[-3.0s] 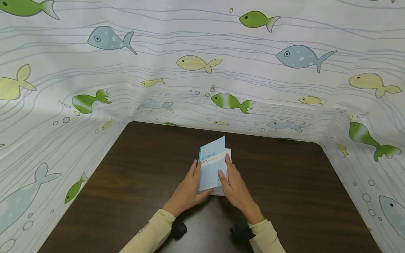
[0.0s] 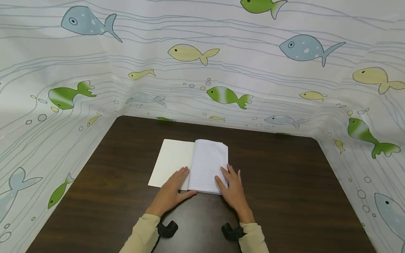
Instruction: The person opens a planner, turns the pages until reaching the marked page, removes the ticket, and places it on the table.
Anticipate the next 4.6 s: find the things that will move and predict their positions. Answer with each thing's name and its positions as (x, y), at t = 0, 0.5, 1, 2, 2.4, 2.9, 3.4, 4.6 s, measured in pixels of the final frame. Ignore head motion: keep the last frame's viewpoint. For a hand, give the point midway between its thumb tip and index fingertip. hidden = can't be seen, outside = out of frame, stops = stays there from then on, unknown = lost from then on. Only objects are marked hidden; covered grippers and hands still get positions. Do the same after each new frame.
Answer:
left hand: (188, 183) (187, 180) (180, 174) (191, 185) (191, 183) (190, 181) (187, 179) (185, 176)
right hand: (216, 174) (210, 176) (216, 172) (221, 172) (220, 172) (217, 174) (212, 175) (224, 171)

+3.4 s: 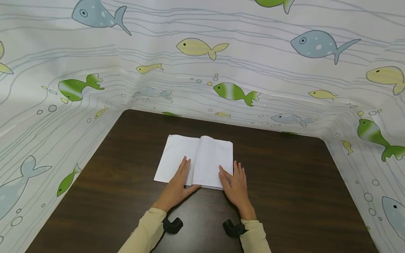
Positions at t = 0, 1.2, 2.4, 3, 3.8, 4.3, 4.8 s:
right hand: (217, 172) (229, 168) (224, 168) (227, 166) (224, 169) stops

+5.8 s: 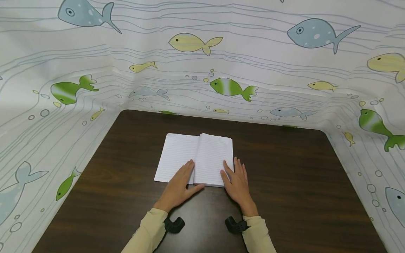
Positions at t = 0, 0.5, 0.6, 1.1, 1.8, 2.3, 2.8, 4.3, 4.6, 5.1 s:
left hand: (194, 175) (194, 174) (193, 173) (191, 172) (188, 168) (177, 166) (189, 173) stops
right hand: (220, 167) (218, 168) (218, 168) (221, 165) (227, 163) unknown

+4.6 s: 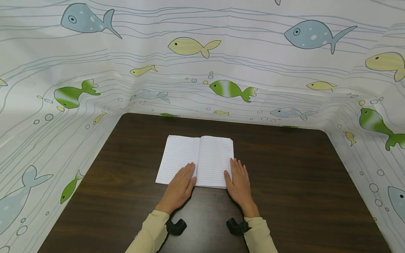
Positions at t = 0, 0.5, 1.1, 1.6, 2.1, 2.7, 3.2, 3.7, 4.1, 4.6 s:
left hand: (191, 173) (192, 173) (194, 176) (193, 176) (192, 174) (187, 169) (179, 165) (189, 173) (193, 176) (198, 179)
right hand: (225, 166) (224, 167) (221, 168) (221, 168) (228, 163) (227, 167) (227, 167) (224, 168) (222, 170) (217, 172)

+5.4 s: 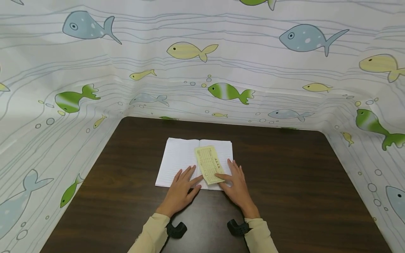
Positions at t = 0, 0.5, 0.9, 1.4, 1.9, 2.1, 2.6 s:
yellow paper ticket: (209, 164) (244, 157) (251, 159) (250, 162) stops
left hand: (199, 183) (199, 182) (199, 182) (198, 183) (198, 183) (198, 183) (169, 171)
right hand: (214, 179) (251, 170) (258, 175) (261, 176) (241, 172) (225, 175) (218, 181)

